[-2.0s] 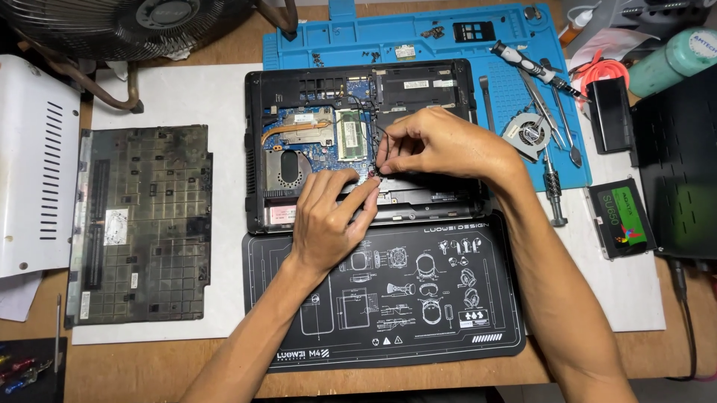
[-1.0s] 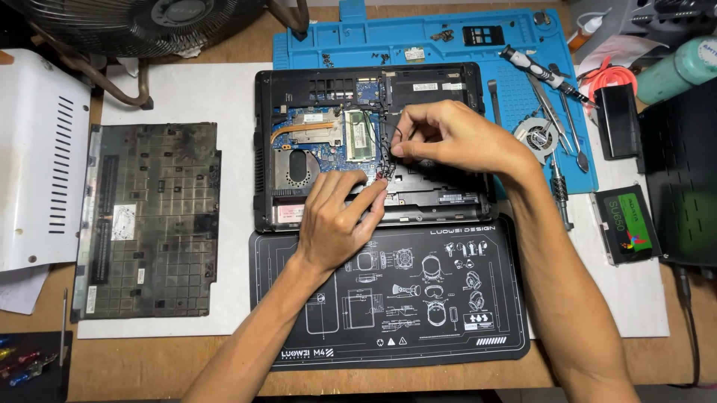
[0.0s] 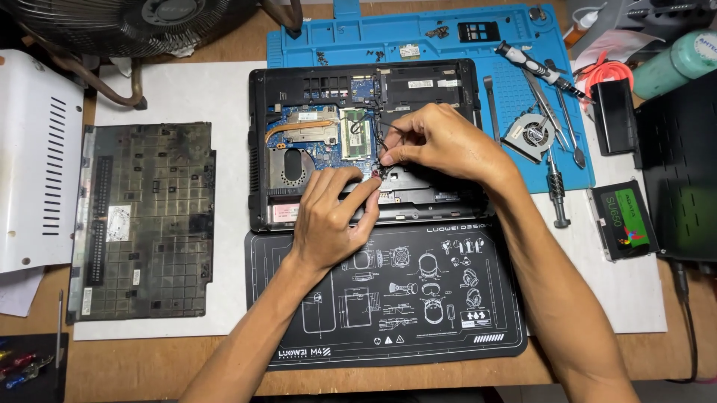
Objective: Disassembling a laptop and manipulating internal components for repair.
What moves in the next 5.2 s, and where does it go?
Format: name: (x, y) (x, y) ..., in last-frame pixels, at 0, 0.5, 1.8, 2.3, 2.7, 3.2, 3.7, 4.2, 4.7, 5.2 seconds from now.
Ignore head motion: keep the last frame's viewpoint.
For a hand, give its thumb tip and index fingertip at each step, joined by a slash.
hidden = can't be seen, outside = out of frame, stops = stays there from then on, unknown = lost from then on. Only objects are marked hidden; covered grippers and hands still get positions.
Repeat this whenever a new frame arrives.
left hand: (375, 190)/(375, 188) (374, 189)/(377, 185) (378, 191)/(384, 174) (378, 192)/(384, 175) (379, 192)/(385, 173) (378, 192)/(386, 172) (378, 192)/(382, 176) (378, 192)/(386, 173) (378, 192)/(386, 175) (377, 192)/(384, 179)
right hand: (384, 163)/(388, 158) (385, 168)/(396, 161) (393, 155)/(406, 159) (383, 155)/(399, 158) (391, 155)/(401, 155) (390, 155)/(390, 156) (398, 155)/(394, 155) (401, 163)/(401, 154) (391, 160)/(393, 158) (395, 150)/(398, 152)

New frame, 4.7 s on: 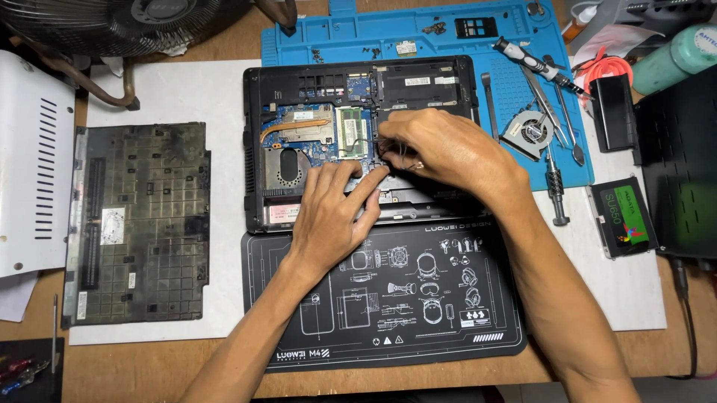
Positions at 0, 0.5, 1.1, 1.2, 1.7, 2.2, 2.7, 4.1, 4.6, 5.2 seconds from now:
left hand: (376, 193)/(383, 175) (375, 192)/(382, 179) (376, 193)/(383, 175) (376, 192)/(383, 176) (376, 193)/(383, 177) (375, 193)/(382, 177) (375, 193)/(384, 176) (375, 193)/(385, 176) (376, 192)/(382, 175) (350, 186)/(359, 179)
right hand: (388, 160)/(390, 157) (392, 150)/(395, 152) (396, 163)/(402, 154) (394, 166)/(397, 154) (390, 154)/(391, 150) (394, 159)/(397, 149) (398, 160)/(401, 157) (393, 166)/(398, 156) (389, 165)/(388, 147) (394, 123)/(389, 108)

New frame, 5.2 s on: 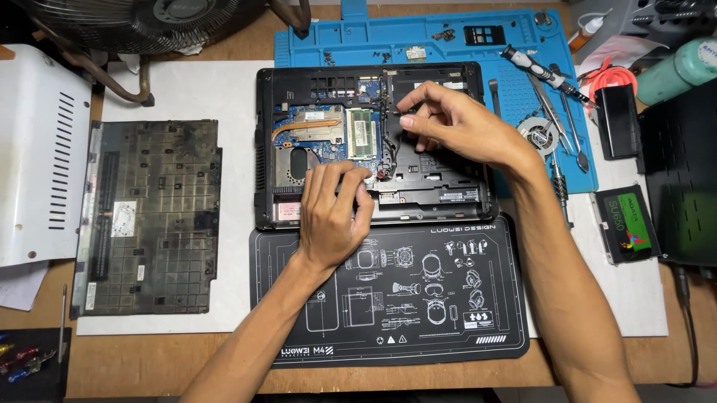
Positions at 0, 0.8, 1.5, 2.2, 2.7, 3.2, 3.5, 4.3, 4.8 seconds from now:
dark precision screwdriver with silver cap: (560, 194) (560, 194) (560, 194) (560, 194) (560, 194) (555, 191) (556, 190) (558, 167) (564, 123)
left hand: (359, 185)/(368, 178) (358, 189)/(376, 182) (382, 201)/(391, 184) (403, 217)/(406, 199) stops
right hand: (404, 124)/(399, 110) (407, 126)/(401, 114) (518, 82)/(515, 74) (606, 81)/(582, 78) (552, 162)/(569, 170) (558, 158)/(554, 166) (545, 161)/(547, 169) (546, 135)/(558, 147) (546, 81)/(544, 115)

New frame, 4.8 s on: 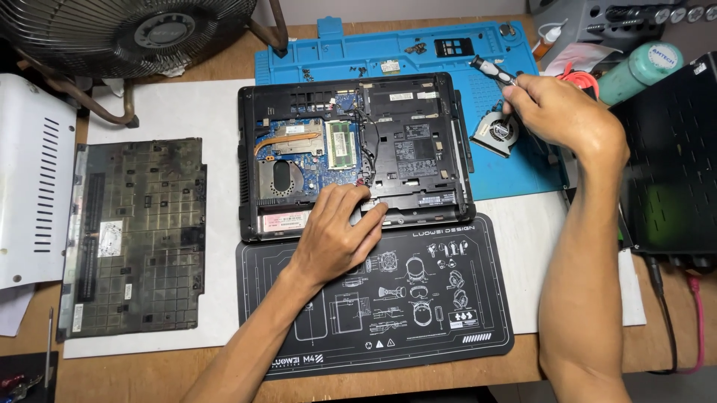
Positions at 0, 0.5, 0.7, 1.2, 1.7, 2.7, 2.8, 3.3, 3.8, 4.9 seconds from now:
dark precision screwdriver with silver cap: (530, 125) (533, 119) (534, 121) (524, 116) (524, 113) (486, 77) (483, 73) (484, 76) (472, 79) (469, 75)
left hand: (380, 219)/(380, 205) (398, 230)/(380, 202) (394, 228)/(371, 195) (396, 226)/(352, 198) (398, 229)/(353, 204) (394, 233)/(360, 209) (393, 230)/(359, 210) (351, 173)/(342, 191) (304, 99)/(303, 92) (291, 94)/(302, 88)
right hand: (510, 87)/(512, 119) (503, 97)/(496, 117) (499, 102)/(499, 118) (498, 112)/(502, 91) (495, 115)/(507, 111) (475, 71)/(478, 55) (471, 68)/(474, 54) (470, 81)/(474, 71) (462, 84)/(462, 74) (455, 81)/(459, 70)

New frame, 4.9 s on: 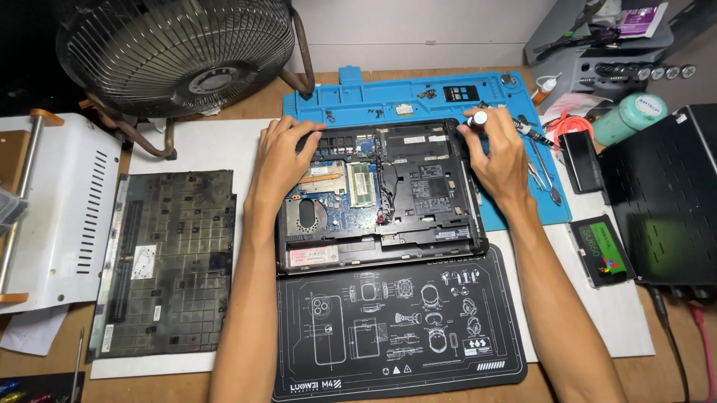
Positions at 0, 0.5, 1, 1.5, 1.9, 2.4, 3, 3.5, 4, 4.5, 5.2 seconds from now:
dark precision screwdriver with silver cap: (476, 121) (485, 115) (451, 106) (401, 98) (400, 94) (412, 92) (397, 104) (381, 121) (380, 131) stops
small white-labelled wireless card: (403, 109) (403, 109) (403, 109) (399, 109) (395, 110) (389, 111) (359, 130) (352, 140) (363, 143) stops
left hand: (317, 134)/(325, 129) (316, 135)/(325, 130) (316, 137)/(324, 131) (313, 137)/(319, 125) (314, 138)/(319, 124) (319, 139)/(320, 124) (362, 150)/(351, 125) (353, 146)/(353, 130) (353, 153)/(353, 134) (354, 156)/(355, 138) (356, 156)/(356, 142)
right hand: (463, 125)/(466, 116) (473, 122)/(475, 112) (446, 113)/(439, 114) (399, 111)/(406, 100) (394, 111)/(405, 97) (393, 113)/(403, 103) (373, 129)/(373, 115) (359, 151)/(356, 131) (371, 158)/(377, 141) (372, 151)/(374, 138) (374, 149)/(376, 133)

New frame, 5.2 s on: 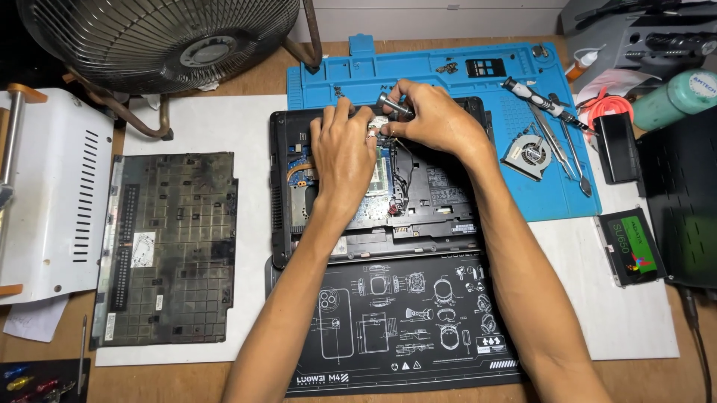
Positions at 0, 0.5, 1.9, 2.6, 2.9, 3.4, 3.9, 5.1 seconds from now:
dark precision screwdriver with silver cap: (395, 107) (407, 100) (449, 51) (412, 66) (411, 67) (419, 76) (406, 88) (396, 92)
left hand: (370, 139)/(371, 124) (363, 136)/(370, 122) (367, 123)/(369, 115) (379, 105)/(374, 114) (375, 104)/(375, 113) (344, 134)/(371, 80) (344, 150)/(378, 97) (352, 138)/(378, 118)
right hand: (390, 131)/(393, 113) (389, 115)/(405, 111) (451, 39)/(453, 31) (414, 54)/(414, 49) (413, 56)/(411, 51) (412, 73)/(421, 71) (395, 95)/(401, 92) (384, 101)/(395, 90)

